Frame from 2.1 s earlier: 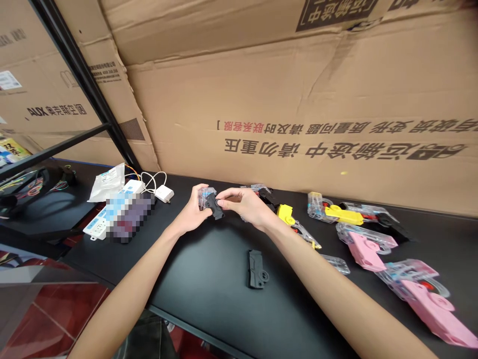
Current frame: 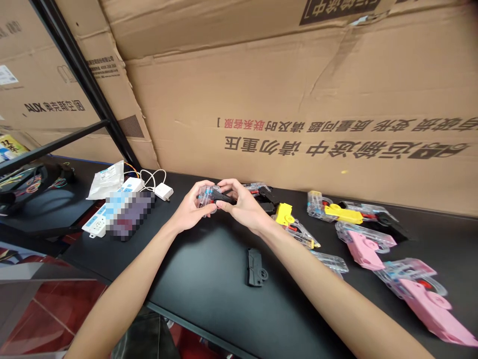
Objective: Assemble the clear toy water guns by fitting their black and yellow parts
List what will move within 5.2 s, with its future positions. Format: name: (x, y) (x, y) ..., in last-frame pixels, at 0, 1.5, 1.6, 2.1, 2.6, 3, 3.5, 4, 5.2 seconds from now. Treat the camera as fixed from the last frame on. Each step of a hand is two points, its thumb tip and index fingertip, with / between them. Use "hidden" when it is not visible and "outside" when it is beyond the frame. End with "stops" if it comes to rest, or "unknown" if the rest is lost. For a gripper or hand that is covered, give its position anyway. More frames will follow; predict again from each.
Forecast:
right hand: (217, 204)/(218, 188) (223, 205)/(218, 190) (223, 204)/(219, 190) (220, 201)/(218, 187) (223, 202)/(218, 188) (222, 202)/(218, 184) (216, 204)/(210, 200) (229, 183)/(226, 190) (230, 186)/(232, 188)

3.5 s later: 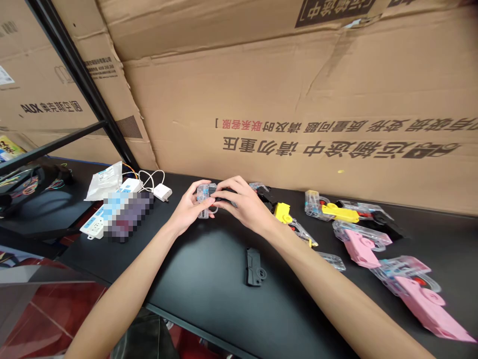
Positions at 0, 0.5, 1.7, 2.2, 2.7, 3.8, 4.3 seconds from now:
clear water gun with black grip: (208, 197) (210, 197) (212, 197) (214, 200) (207, 194) (216, 199) (227, 189)
left hand: (216, 198)/(211, 183) (215, 196)/(211, 184) (215, 204)/(210, 184) (218, 205)/(213, 186) (212, 192)/(205, 181) (224, 204)/(215, 188) (194, 183)/(193, 175)
right hand: (215, 204)/(208, 200) (227, 183)/(224, 190) (229, 186)/(231, 188) (226, 187)/(227, 190) (222, 192)/(222, 194) (223, 201)/(223, 193) (228, 190)/(229, 181)

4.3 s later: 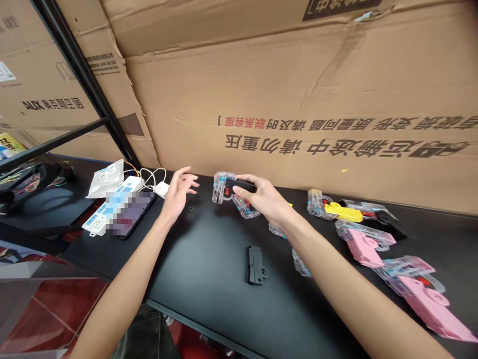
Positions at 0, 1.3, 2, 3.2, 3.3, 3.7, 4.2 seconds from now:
clear water gun with black grip: (230, 186) (241, 180) (241, 182) (240, 183) (239, 183) (238, 184) (239, 188)
left hand: (197, 181)/(195, 172) (216, 192)/(213, 192) (222, 200)/(223, 190) (217, 195)/(222, 188) stops
right hand: (231, 187)/(231, 179) (233, 182)/(230, 187) (231, 200)/(228, 189) (226, 198)/(227, 187) (226, 196)/(228, 187) (225, 200)/(228, 189) (222, 201)/(226, 190)

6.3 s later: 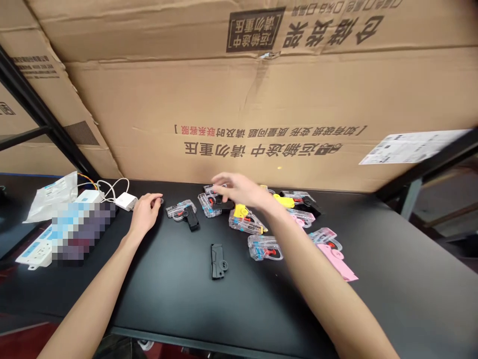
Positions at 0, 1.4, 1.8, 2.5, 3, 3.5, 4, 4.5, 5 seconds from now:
clear water gun with yellow grip: (245, 219) (245, 219) (245, 219) (243, 217) (228, 229) (246, 228) (249, 232) stops
clear water gun with black grip: (213, 204) (213, 204) (213, 204) (213, 204) (213, 204) (213, 204) (206, 201) (200, 211) (198, 203)
left hand: (160, 199)/(164, 196) (191, 215)/(195, 217) (190, 215)/(194, 216) (199, 229)/(204, 230) (198, 225)/(203, 226) (199, 227)/(203, 229) (202, 228)/(207, 213) (196, 225)/(197, 211) (193, 220)/(196, 210)
right hand: (213, 190)/(210, 183) (292, 192)/(289, 183) (308, 171)/(300, 166) (243, 213)/(241, 210) (223, 231)/(219, 219) (240, 227)/(237, 213) (246, 213)/(241, 212) (253, 213)/(246, 217) (261, 212)/(250, 203)

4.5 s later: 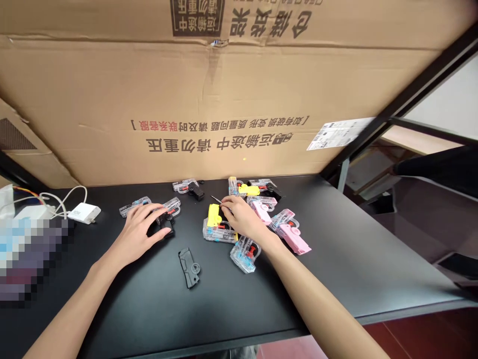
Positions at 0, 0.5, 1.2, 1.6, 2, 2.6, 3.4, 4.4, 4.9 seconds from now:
black grip part: (189, 267) (189, 267) (189, 267) (189, 267) (189, 267) (184, 263) (173, 237) (168, 238) (167, 228)
clear water gun body: (245, 254) (245, 254) (245, 254) (245, 254) (245, 251) (221, 236) (199, 223) (196, 225) (198, 227)
left hand: (167, 227)/(168, 211) (164, 222)/(167, 211) (162, 227)/(161, 225) (161, 232)/(162, 229) (157, 225)/(158, 223) (184, 269)/(187, 254) (179, 244)/(176, 229) (179, 232)/(174, 230) (173, 228)/(161, 231)
right hand: (224, 206)/(219, 210) (230, 203)/(220, 196) (275, 197)/(278, 193) (263, 202)/(261, 196) (247, 250)/(243, 239) (223, 241)/(213, 221) (202, 224)/(205, 219) (195, 234)/(193, 227) (196, 232)/(193, 227)

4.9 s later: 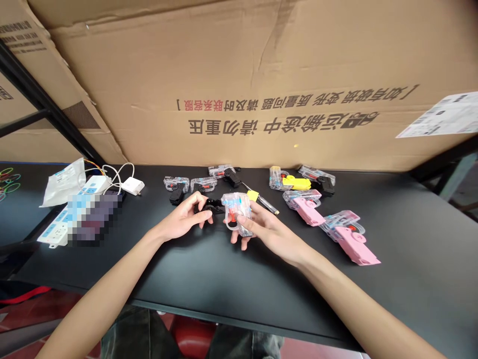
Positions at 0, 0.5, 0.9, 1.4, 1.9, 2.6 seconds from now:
black grip part: (212, 206) (213, 210) (209, 208) (216, 211) (220, 216) (221, 220)
left hand: (212, 209)/(198, 211) (212, 213)/(217, 193) (218, 220)/(217, 196) (221, 217)/(212, 203) (221, 217)/(215, 216) (221, 216)/(213, 221)
right hand: (236, 216)/(230, 212) (237, 217)/(230, 210) (234, 218)/(230, 214) (232, 217)/(230, 212) (232, 219)/(231, 219) (231, 222)/(232, 223)

